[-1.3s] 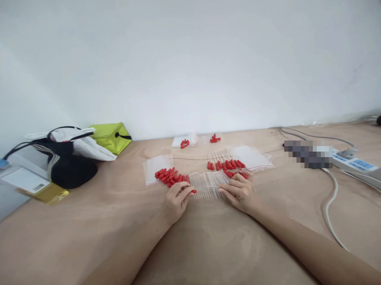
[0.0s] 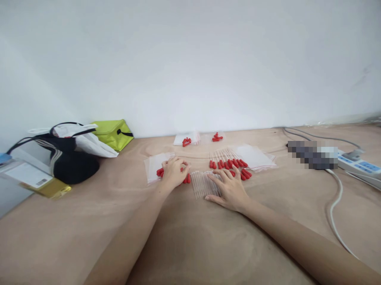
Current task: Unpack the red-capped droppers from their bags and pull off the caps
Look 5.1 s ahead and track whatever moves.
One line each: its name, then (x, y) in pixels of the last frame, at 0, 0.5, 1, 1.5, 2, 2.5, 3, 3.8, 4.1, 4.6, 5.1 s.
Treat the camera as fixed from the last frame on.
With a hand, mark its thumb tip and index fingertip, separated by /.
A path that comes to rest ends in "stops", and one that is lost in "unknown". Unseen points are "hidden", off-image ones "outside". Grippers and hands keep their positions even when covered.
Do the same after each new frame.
red dropper cap: (211, 164) (211, 163) (197, 180) (205, 193) (207, 199) (202, 199) (193, 179) (191, 171) (180, 160) (173, 168) hidden
clear glass dropper tube: hidden (210, 155) (209, 176) (215, 193) (214, 199) (216, 197) (230, 175) (216, 178) (207, 177) hidden hidden
left hand: (188, 166)/(187, 167) (214, 165)/(209, 170) (193, 183)/(192, 184) (204, 196)/(205, 192) (207, 199)/(208, 200) (201, 197)/(204, 200) (191, 184)/(196, 175) (189, 177)/(191, 175) (177, 164)/(180, 162) (176, 167)/(175, 163) (216, 165)/(209, 168)
right hand: (206, 197)/(208, 176) (231, 188)/(229, 184) (228, 188)/(225, 174) (219, 194)/(215, 191) (220, 198)/(218, 198) (226, 197)/(222, 197) (236, 178)/(230, 172) (219, 183)/(215, 181) (212, 186)/(206, 180) (203, 196)/(204, 184) (208, 198)/(207, 188)

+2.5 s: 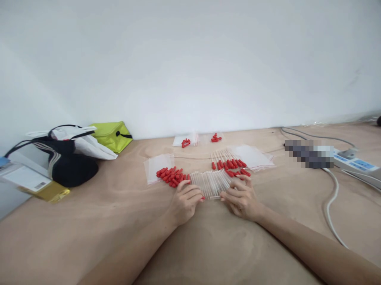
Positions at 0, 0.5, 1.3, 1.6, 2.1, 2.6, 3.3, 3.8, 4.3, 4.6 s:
red dropper cap: (202, 199) (193, 179) (191, 172) (180, 161) (173, 169) hidden hidden hidden hidden hidden
clear glass dropper tube: (216, 197) (229, 175) (216, 179) (207, 178) hidden hidden hidden hidden hidden hidden
red dropper cap: (213, 166) (213, 166) (213, 166) (213, 166) (213, 166) (214, 166) (196, 187) (203, 194) (187, 191) (176, 171)
clear glass dropper tube: hidden hidden hidden hidden hidden (212, 157) (209, 182) (211, 194) (224, 188) (220, 180)
left hand: (201, 197)/(204, 200) (191, 185)/(196, 176) (189, 178)/(191, 176) (177, 165)/(180, 163) (176, 168)/(175, 164) (216, 165)/(209, 169) (196, 188)/(194, 188) (204, 195)/(205, 193) (188, 192)/(190, 194) (174, 181)/(177, 172)
right hand: (225, 197)/(222, 197) (235, 178)/(229, 172) (219, 183)/(215, 181) (212, 186)/(206, 181) (203, 196)/(203, 184) (208, 198)/(207, 188) (223, 188)/(218, 176) (217, 195)/(215, 195) (228, 190)/(226, 192) (224, 186)/(220, 183)

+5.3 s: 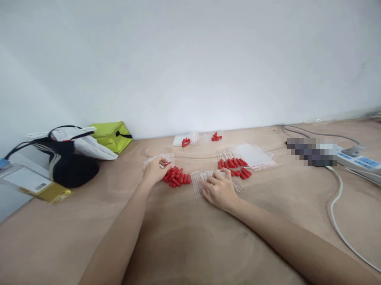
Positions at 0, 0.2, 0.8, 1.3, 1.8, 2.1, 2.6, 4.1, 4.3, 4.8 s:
red dropper cap: hidden hidden hidden (229, 161) (230, 162) (233, 161) (201, 178) (207, 203) (206, 203) (190, 195)
clear glass dropper tube: hidden hidden hidden hidden hidden (228, 155) (212, 176) (216, 202) (215, 202) (223, 191)
left hand: (170, 165)/(167, 164) (171, 166)/(167, 165) (172, 165)/(169, 168) (167, 160)/(167, 165) (161, 158)/(163, 162) (185, 162)/(187, 163) (207, 178)/(207, 178) (207, 205)/(206, 204) (206, 204)/(203, 205) (190, 197)/(192, 198)
right hand: (203, 187)/(203, 186) (198, 195)/(199, 184) (196, 202)/(198, 180) (228, 161)/(233, 162) (230, 160)/(233, 165) (228, 160)/(230, 166) (217, 182)/(217, 179) (222, 201)/(221, 199) (223, 201)/(222, 200) (230, 193)/(227, 192)

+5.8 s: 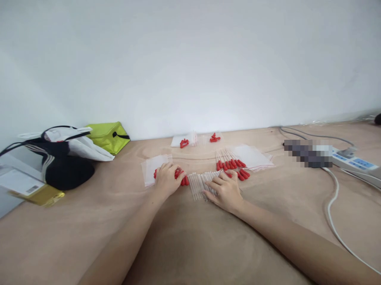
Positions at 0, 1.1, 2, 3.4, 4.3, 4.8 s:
red dropper cap: (217, 167) (217, 167) (198, 184) (160, 173) (161, 177) hidden
clear glass dropper tube: hidden (216, 157) (211, 183) (230, 178) (228, 180) hidden
left hand: (184, 172)/(181, 174) (215, 168)/(210, 170) (193, 187)/(195, 186) (162, 175)/(163, 169) (169, 173)/(167, 175) (193, 192)/(193, 192)
right hand: (204, 190)/(206, 185) (239, 160)/(239, 164) (217, 187)/(214, 178) (233, 179)/(229, 176) (229, 182)/(227, 178) (229, 171)/(229, 173)

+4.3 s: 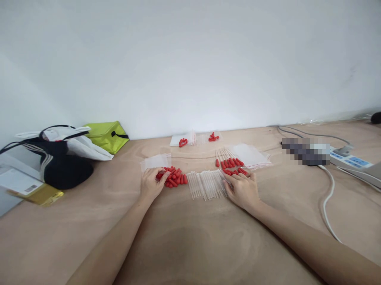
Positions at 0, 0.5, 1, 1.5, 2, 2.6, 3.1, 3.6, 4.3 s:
red dropper cap: (217, 163) (217, 163) (216, 161) (223, 195) (214, 197) (214, 204) (246, 168) (244, 173) hidden
clear glass dropper tube: hidden (216, 155) (214, 155) (210, 192) (207, 197) (206, 203) (188, 176) (191, 179) hidden
left hand: (168, 172)/(165, 174) (190, 190)/(190, 190) (192, 192)/(192, 193) (206, 208)/(205, 192) (205, 196)/(205, 197) (197, 197)/(199, 201) (182, 185)/(187, 176) (192, 185)/(195, 185) (199, 196)/(201, 191)
right hand: (226, 180)/(224, 176) (227, 169)/(227, 172) (216, 160)/(221, 163) (227, 198)/(227, 196) (217, 199)/(214, 196) (223, 203)/(221, 203) (245, 172)/(242, 165) (239, 172)/(241, 173) (228, 160)/(235, 163)

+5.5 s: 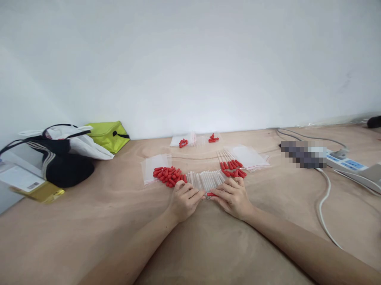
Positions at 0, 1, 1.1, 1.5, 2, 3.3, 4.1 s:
red dropper cap: (211, 194) (244, 164) (244, 165) (240, 171) (242, 171) hidden hidden
clear glass dropper tube: (205, 195) (184, 172) (186, 172) (186, 178) hidden hidden hidden
red dropper cap: hidden hidden hidden hidden (222, 166) (222, 162) (214, 193)
clear glass dropper tube: hidden hidden hidden hidden (218, 157) (217, 156) (206, 193)
left hand: (203, 196)/(205, 193) (181, 183)/(185, 171) (181, 181)/(185, 172) (185, 182)/(189, 181) (191, 194)/(195, 189) (188, 197)/(193, 188) (203, 192)/(205, 193)
right hand: (213, 197)/(211, 193) (244, 170)/(241, 164) (245, 170)/(247, 166) (241, 171)/(243, 173) (239, 172)/(241, 173) (223, 161)/(222, 164) (216, 194)/(212, 191)

